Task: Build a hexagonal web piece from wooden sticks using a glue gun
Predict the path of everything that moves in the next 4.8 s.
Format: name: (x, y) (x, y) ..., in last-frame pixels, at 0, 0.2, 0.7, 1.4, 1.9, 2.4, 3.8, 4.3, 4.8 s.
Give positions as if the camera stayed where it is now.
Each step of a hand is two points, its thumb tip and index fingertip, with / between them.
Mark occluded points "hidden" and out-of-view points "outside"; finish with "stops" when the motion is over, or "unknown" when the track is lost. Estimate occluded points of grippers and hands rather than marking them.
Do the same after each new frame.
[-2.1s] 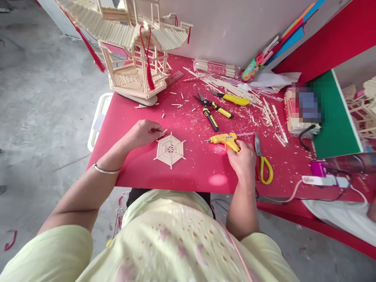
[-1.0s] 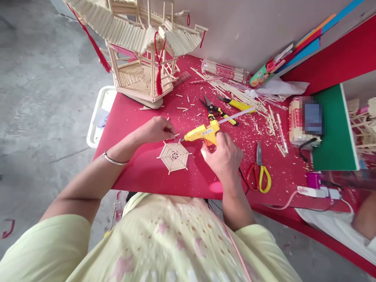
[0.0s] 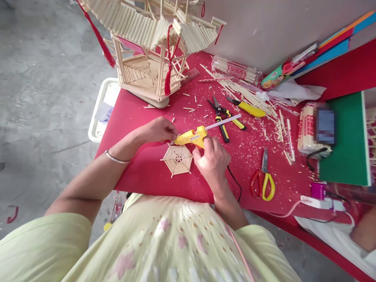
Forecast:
yellow hot glue gun: (194, 138) (193, 138) (192, 138) (191, 139) (197, 139) (204, 141) (206, 142) (225, 150) (227, 151)
short wooden stick: (175, 139) (174, 140) (173, 140) (172, 140) (174, 141) (178, 143) (177, 145) stops
right hand: (200, 147)/(202, 140) (199, 147)/(200, 140) (200, 147)/(199, 140) (200, 147)/(199, 140) (205, 148)/(205, 141) (211, 149)/(212, 145) (209, 150)/(213, 144) (220, 161)/(232, 153) (183, 173)/(179, 164)

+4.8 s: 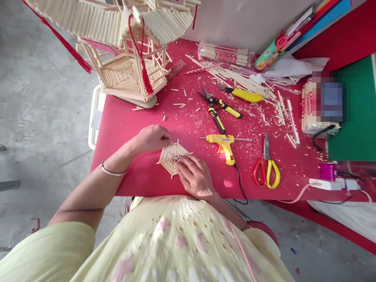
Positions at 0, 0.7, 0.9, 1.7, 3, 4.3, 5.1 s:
right hand: (181, 172)/(175, 163) (180, 172)/(175, 163) (180, 172)/(175, 163) (180, 171)/(175, 163) (180, 159)/(182, 144) stops

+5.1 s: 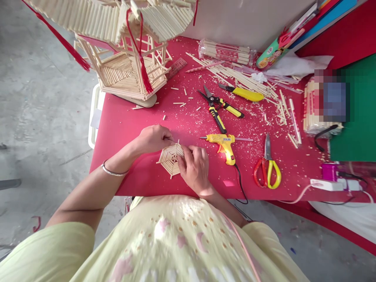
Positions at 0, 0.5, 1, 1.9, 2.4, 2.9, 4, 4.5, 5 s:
left hand: (171, 142)/(171, 144) (170, 143)/(172, 144) (171, 142)/(172, 143) (169, 138)/(169, 138) (159, 148)/(163, 142) (160, 145)/(159, 139) (166, 133)/(168, 131) (168, 136)/(171, 136) (189, 120)/(184, 113)
right hand: (179, 157)/(182, 146) (179, 157)/(182, 147) (179, 157)/(182, 146) (180, 159)/(183, 145) (194, 174)/(193, 165) (193, 181)/(191, 178) (205, 173)/(201, 168) (202, 174)/(197, 170) (285, 111)/(280, 111)

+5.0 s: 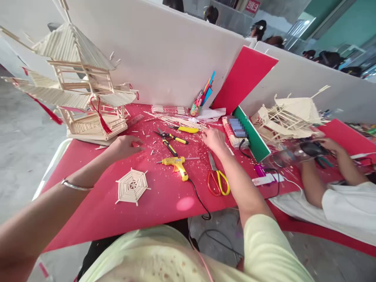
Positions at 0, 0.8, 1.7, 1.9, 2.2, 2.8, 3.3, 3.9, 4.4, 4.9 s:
long wooden stick: hidden (184, 129) (100, 192) stops
left hand: (143, 149)/(141, 145) (141, 148)/(145, 144) (106, 184)/(110, 186) (109, 184)/(113, 186) stops
right hand: (203, 134)/(204, 136) (191, 133)/(189, 133) (144, 188)/(144, 182) stops

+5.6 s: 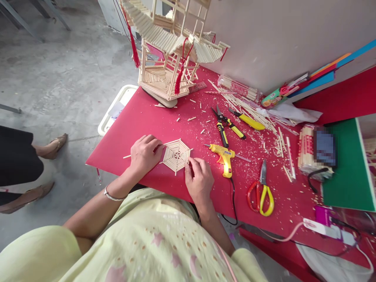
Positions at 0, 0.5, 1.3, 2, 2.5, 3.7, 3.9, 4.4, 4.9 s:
long wooden stick: (152, 148) (152, 148) (153, 148) (195, 138) (184, 125) (197, 121) (195, 117) (205, 120) (209, 125)
black and yellow cutting pliers: (223, 123) (223, 123) (223, 123) (223, 123) (225, 123) (210, 177) (205, 197) (206, 144) (207, 145)
left hand: (162, 144)/(162, 147) (162, 144)/(162, 147) (161, 144)/(161, 147) (194, 140)/(188, 140) (184, 128)/(177, 129) (200, 124)/(190, 126) (196, 120)/(185, 123) (205, 124)/(194, 127) (206, 130)/(201, 132)
right hand: (188, 165)/(188, 158) (188, 165)/(188, 158) (187, 165)/(188, 158) (243, 156)/(250, 148) (227, 135)/(235, 125) unknown

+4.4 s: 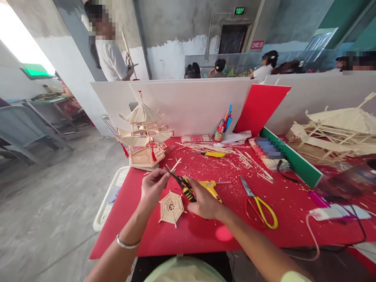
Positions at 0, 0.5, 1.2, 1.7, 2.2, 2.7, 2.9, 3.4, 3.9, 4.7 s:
long wooden stick: (171, 171) (174, 172) (177, 173) (177, 172) (177, 173) (177, 171) (173, 169) (178, 160) (181, 168) (176, 174)
black and yellow cutting pliers: (184, 185) (186, 186) (187, 182) (187, 180) (186, 180) (189, 183) (189, 179) (186, 169) (202, 159) (200, 165)
red and yellow handled scissors: (256, 204) (256, 204) (256, 204) (256, 204) (256, 204) (256, 204) (256, 204) (256, 204) (258, 202) (262, 199)
left hand: (171, 173)/(168, 177) (173, 176)/(172, 178) (176, 176)/(174, 185) (177, 176)/(176, 181) (176, 177)/(175, 182) (175, 172)/(175, 179) (173, 169)/(175, 174) (183, 163)/(184, 156) (184, 170)/(185, 167) (181, 176)/(180, 174)
right hand: (190, 205)/(182, 180) (192, 205)/(184, 179) (194, 199)/(186, 175) (194, 197)/(186, 173) (194, 198)/(185, 175) (197, 205)/(187, 188) (198, 202)/(187, 189) (201, 194)/(181, 187) (205, 169)/(207, 157) (261, 205)/(271, 193)

